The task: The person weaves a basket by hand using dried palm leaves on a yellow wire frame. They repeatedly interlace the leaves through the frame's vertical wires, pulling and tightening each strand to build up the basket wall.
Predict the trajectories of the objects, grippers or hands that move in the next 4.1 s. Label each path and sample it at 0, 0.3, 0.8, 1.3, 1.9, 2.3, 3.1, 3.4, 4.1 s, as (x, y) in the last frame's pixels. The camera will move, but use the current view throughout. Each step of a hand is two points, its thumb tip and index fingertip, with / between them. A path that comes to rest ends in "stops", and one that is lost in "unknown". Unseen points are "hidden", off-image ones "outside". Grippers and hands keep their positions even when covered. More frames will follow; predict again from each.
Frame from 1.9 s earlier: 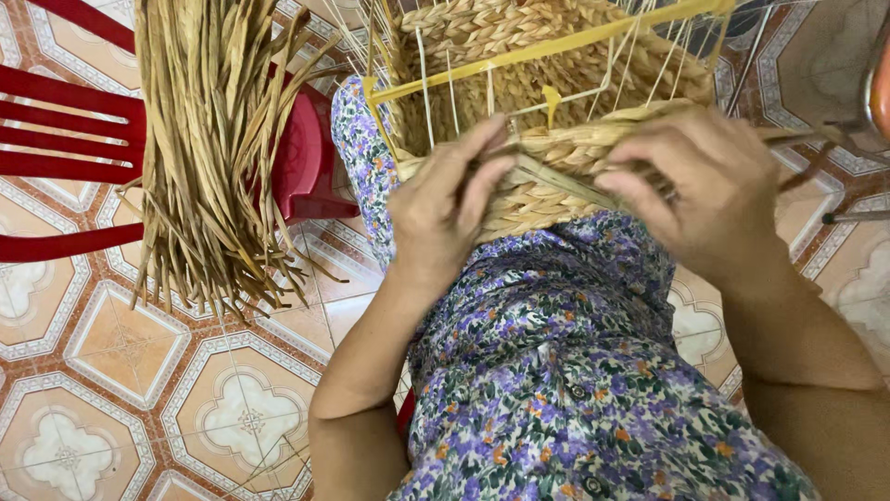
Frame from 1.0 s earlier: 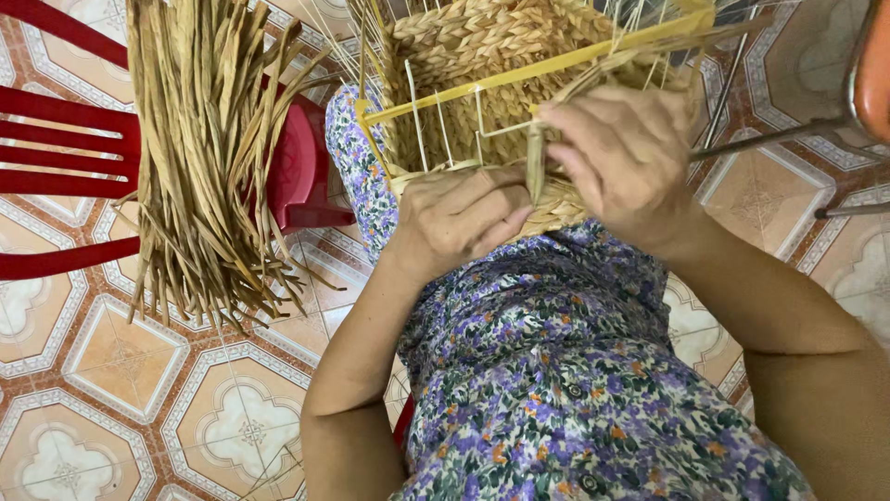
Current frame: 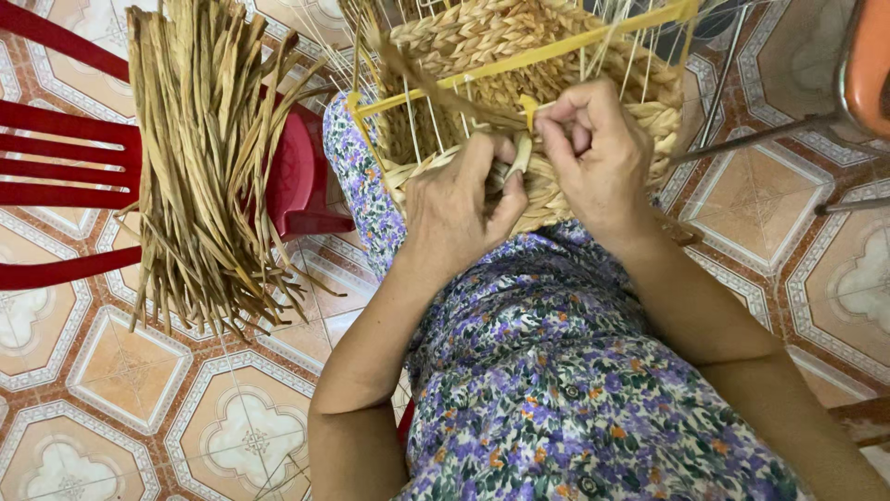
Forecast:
wide golden dried leaf strand: hidden (573, 172) (573, 172) (573, 172) (573, 172) (573, 172) (634, 150) (686, 86) (678, 150)
thin pale dried leaf strand: (459, 100) (569, 105) (568, 120) (611, 109) (688, 96) (677, 114) (680, 79) (593, 157) (709, 174)
left hand: (518, 171)/(503, 154) (514, 161)/(501, 152) (517, 159)/(504, 150) (517, 158)/(498, 142) (487, 134)/(483, 117) (483, 141)/(485, 103) (544, 160)/(551, 131) (551, 129)/(541, 121) (551, 150)/(548, 128)
right hand: (554, 110)/(567, 108) (601, 95)/(615, 77) (588, 111)/(605, 115) (649, 87)/(658, 90) (726, 77)/(730, 77) (740, 78)/(741, 79) (688, 162)/(693, 158) (602, 164)/(596, 152) (552, 138)/(568, 131)

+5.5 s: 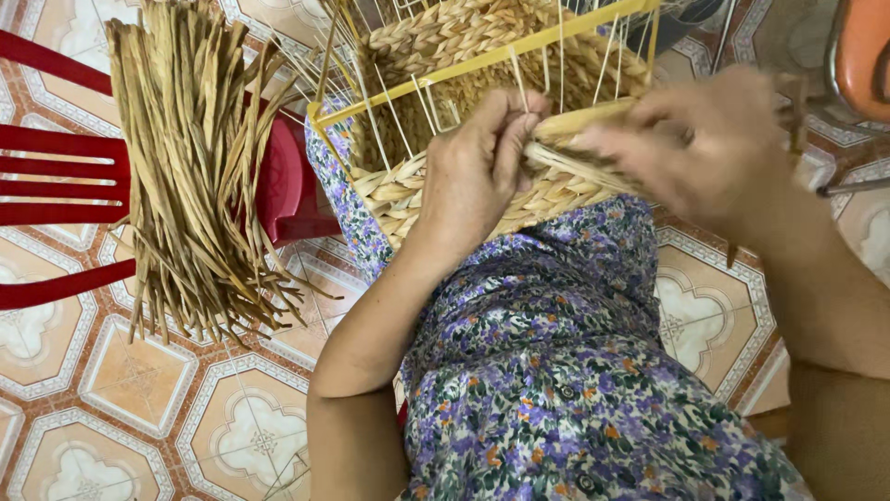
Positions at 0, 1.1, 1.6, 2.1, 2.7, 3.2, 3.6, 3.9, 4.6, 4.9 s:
wide golden dried leaf strand: (584, 122) (608, 169) (601, 162) (621, 122) (642, 89) (707, 71) (622, 114) (639, 115) (644, 108) (635, 107)
thin pale dried leaf strand: (584, 170) (619, 111) (620, 106) (624, 122) (630, 142) (595, 153) (616, 208) (617, 205) (663, 156) (683, 135)
left hand: (534, 121)/(544, 112) (561, 128)/(559, 125) (546, 135)/(526, 110) (595, 147)/(584, 114) (573, 130)/(556, 125) (568, 135)/(561, 123) (561, 118)/(589, 105) (592, 111)/(600, 108) (621, 123)/(610, 104) (601, 126)/(594, 117)
right hand: (618, 173)/(614, 145) (637, 128)/(662, 95) (650, 123)/(681, 102) (656, 128)/(663, 101) (681, 94)/(694, 70) (615, 96)/(603, 87) (615, 121)/(629, 98) (667, 125)/(683, 103) (660, 152)/(662, 138) (621, 97)/(615, 86)

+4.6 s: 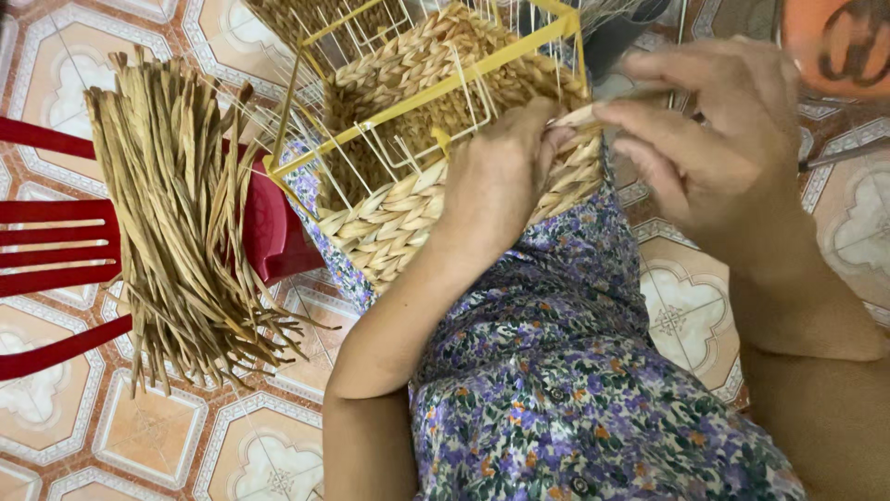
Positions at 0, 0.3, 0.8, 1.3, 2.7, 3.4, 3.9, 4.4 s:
wide golden dried leaf strand: (581, 117) (578, 114) (595, 143) (590, 144) (550, 60) (597, 76) (639, 61) hidden
thin pale dried leaf strand: (610, 158) (627, 136) (602, 89) (613, 102) (614, 157) (633, 155) (639, 146) (663, 161)
left hand: (566, 130)/(553, 114) (549, 136)/(541, 127) (555, 113)/(559, 97) (529, 129)/(514, 100) (573, 119)/(552, 110) (557, 105)/(549, 91) (551, 114)/(554, 85) (606, 144)/(590, 90)
right hand: (604, 156)/(603, 143) (565, 105)/(558, 95) (617, 101)/(632, 62) (651, 107)/(661, 91) (581, 61)/(562, 48) (639, 24)/(629, 30) (727, 7)/(723, 13) unknown

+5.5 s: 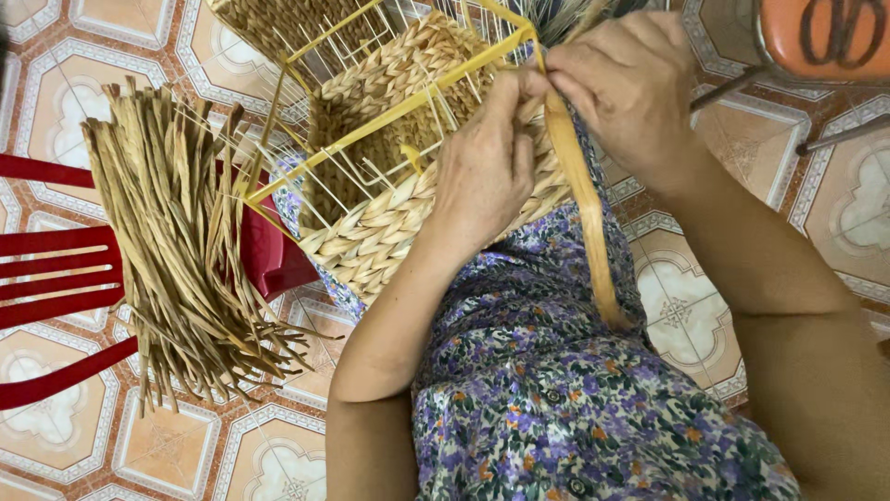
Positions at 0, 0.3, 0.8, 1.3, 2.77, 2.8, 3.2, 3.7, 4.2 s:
wide golden dried leaf strand: (588, 206) (602, 198) (615, 189) (635, 182) (371, 285) (361, 286) (327, 272) (483, 147) (486, 257)
thin pale dried leaf strand: (587, 21) (571, 49) (548, 93) (526, 134) (516, 157) (516, 157) (524, 139) hidden hidden
left hand: (516, 127)/(533, 88) (521, 97)/(512, 76) (532, 88)/(511, 64) (514, 129)/(514, 118) (438, 188)/(419, 161) (436, 189)/(425, 171) (526, 219)/(479, 157) (467, 155)/(464, 123) (502, 162)/(486, 144)
right hand: (547, 74)/(554, 62) (562, 91)/(574, 34) (568, 97)/(563, 60) (554, 121)/(557, 91) (528, 102)/(529, 96) (527, 100)/(530, 96) (550, 75)/(548, 62) (499, 120)/(501, 107) (509, 111)/(494, 111)

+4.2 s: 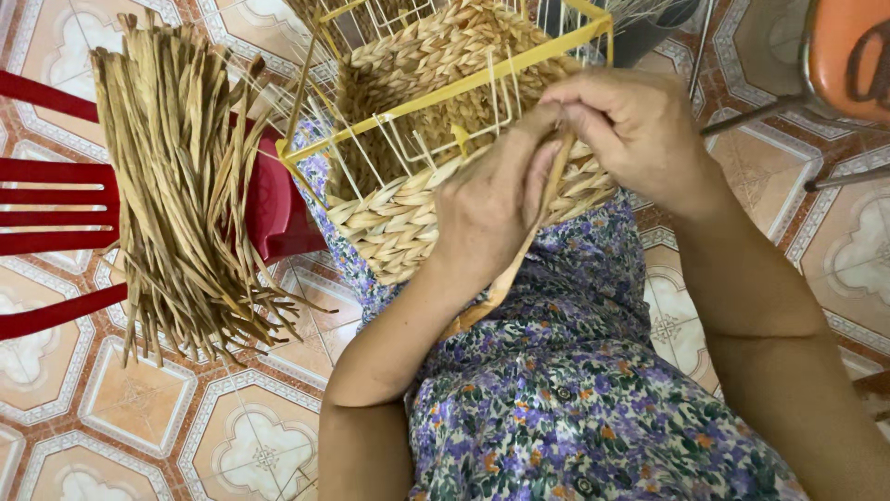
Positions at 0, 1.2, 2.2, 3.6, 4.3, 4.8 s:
woven basket on yellow wire frame: (466, 125) (501, 119) (515, 109) (454, 137) stops
wide golden dried leaf strand: (526, 244) (485, 224) stops
long tan dried leaf strand: hidden hidden (186, 138) (375, 246) (377, 277) (93, 298)
left hand: (558, 149)/(546, 128) (224, 211)/(219, 205) (131, 192)/(142, 195) (414, 383)/(405, 349) (313, 248)/(337, 223) outside
right hand: (566, 101)/(552, 98) (673, 92)/(669, 78) (678, 97)/(659, 87) (389, 298)/(379, 300) (392, 301)/(382, 293) (429, 275)/(407, 254)

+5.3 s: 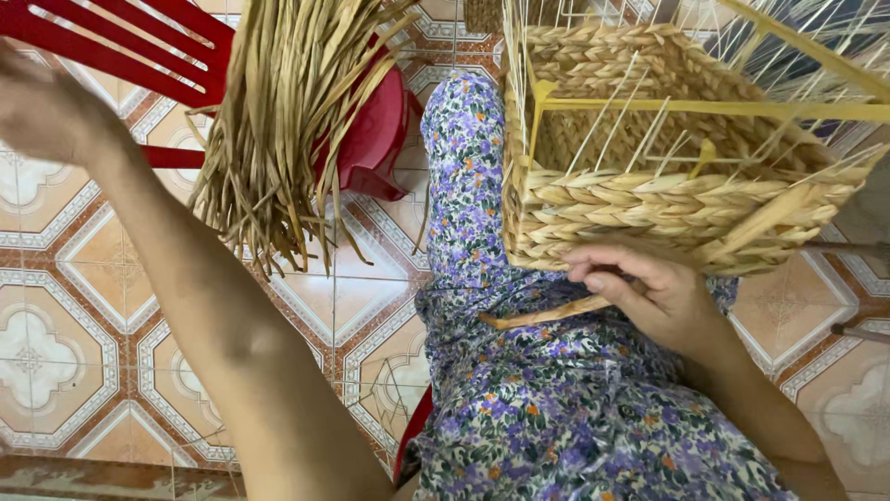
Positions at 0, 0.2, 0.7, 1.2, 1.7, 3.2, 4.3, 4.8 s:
woven basket on yellow wire frame: (670, 146) (666, 136) (695, 133) (664, 109) (693, 115) (702, 104) (671, 115) (682, 109)
wide golden dried leaf strand: (723, 246) (723, 246) (723, 246) (723, 246) (720, 233) (761, 148) (757, 285) (573, 285)
long tan dried leaf strand: (195, 206) (176, 222) (171, 272) (276, 227) (541, 198) hidden hidden (675, 218)
left hand: (2, 39)/(35, 58) (50, 94)/outside (94, 176)/(32, 142) (236, 142)/(195, 98) (840, 166)/(880, 126) (706, 159)/(699, 146) (767, 126)/(763, 107) (689, 187)/(679, 134)
right hand: (590, 277)/(574, 254) (596, 270)/(580, 248) (761, 235)/(749, 219) (879, 153)/(873, 140) (824, 156)/(848, 158) (789, 167)/(813, 127) (796, 133)/(814, 115) (754, 138)/(748, 137)

